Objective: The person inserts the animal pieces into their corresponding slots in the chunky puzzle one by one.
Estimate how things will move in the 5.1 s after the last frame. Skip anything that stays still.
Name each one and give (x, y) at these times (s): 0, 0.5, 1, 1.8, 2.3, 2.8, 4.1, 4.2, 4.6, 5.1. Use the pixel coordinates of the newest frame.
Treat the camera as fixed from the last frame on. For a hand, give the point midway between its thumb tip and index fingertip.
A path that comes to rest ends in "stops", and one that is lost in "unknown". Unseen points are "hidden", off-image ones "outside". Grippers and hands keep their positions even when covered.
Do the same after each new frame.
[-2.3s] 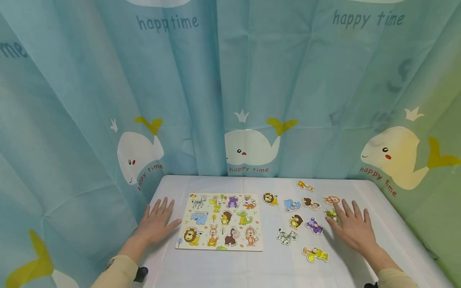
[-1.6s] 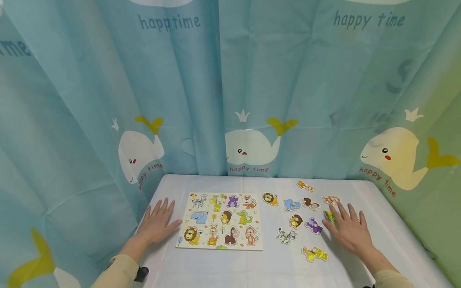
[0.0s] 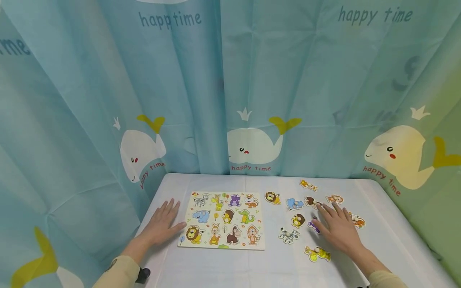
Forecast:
black-and-white zebra puzzle piece: (289, 236) (289, 236) (287, 235) (286, 235) (286, 234) (286, 234) (286, 234) (285, 234) (279, 222) (250, 205)
left hand: (180, 213) (185, 226) (186, 229) stops
right hand: (316, 214) (296, 223) (287, 233) (288, 237) (288, 238) (288, 237) (288, 237) (287, 236) (280, 224) (251, 209)

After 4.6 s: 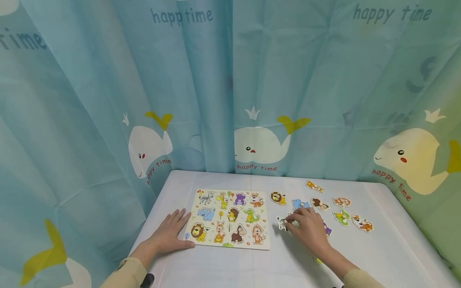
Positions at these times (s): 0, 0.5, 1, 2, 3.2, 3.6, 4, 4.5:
black-and-white zebra puzzle piece: (285, 222) (255, 205) (226, 202) (204, 201) stops
right hand: (286, 225) (256, 208) (228, 201) (207, 199) stops

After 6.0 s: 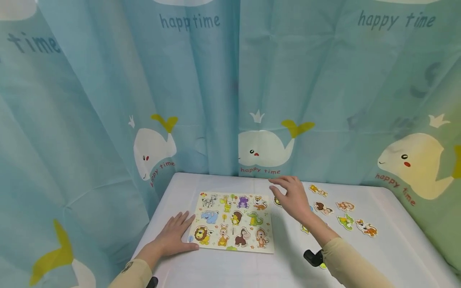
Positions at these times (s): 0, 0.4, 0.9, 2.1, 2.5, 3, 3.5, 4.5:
yellow giraffe puzzle piece: (323, 265) (323, 265) (323, 265) (325, 260) (325, 260) (324, 258) (320, 253) (319, 252)
right hand: (270, 185) (303, 189) (317, 220) (325, 260) (325, 261) (325, 259) (321, 254) (321, 253)

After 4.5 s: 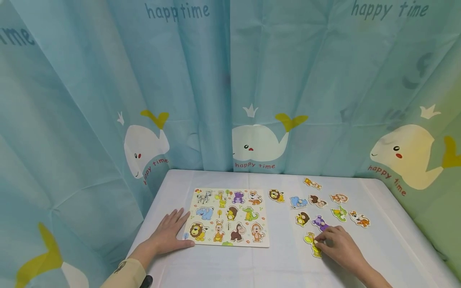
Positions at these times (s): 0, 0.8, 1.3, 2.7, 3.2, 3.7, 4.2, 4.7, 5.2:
yellow giraffe puzzle piece: (314, 245) (314, 245) (314, 244) (270, 214) (256, 207) (244, 201) (234, 199) (225, 200) (222, 200)
right hand: (316, 246) (316, 246) (316, 245) (272, 214) (258, 207) (246, 200) (236, 197) (228, 198) (224, 199)

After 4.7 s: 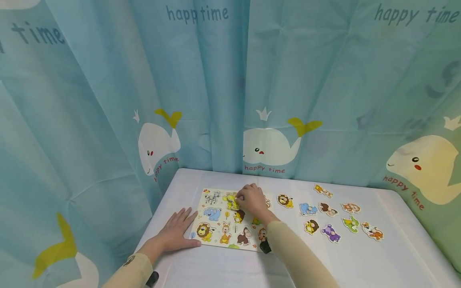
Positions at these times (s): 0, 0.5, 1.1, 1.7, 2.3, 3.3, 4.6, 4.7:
right hand: (236, 200) (232, 200) (230, 200) (230, 200) (231, 201) (233, 198) (295, 183) (303, 183)

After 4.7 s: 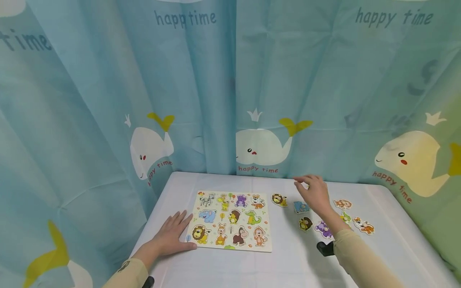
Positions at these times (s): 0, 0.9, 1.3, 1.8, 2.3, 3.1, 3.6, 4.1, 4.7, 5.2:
right hand: (295, 182) (324, 211) (326, 225) (327, 232) stops

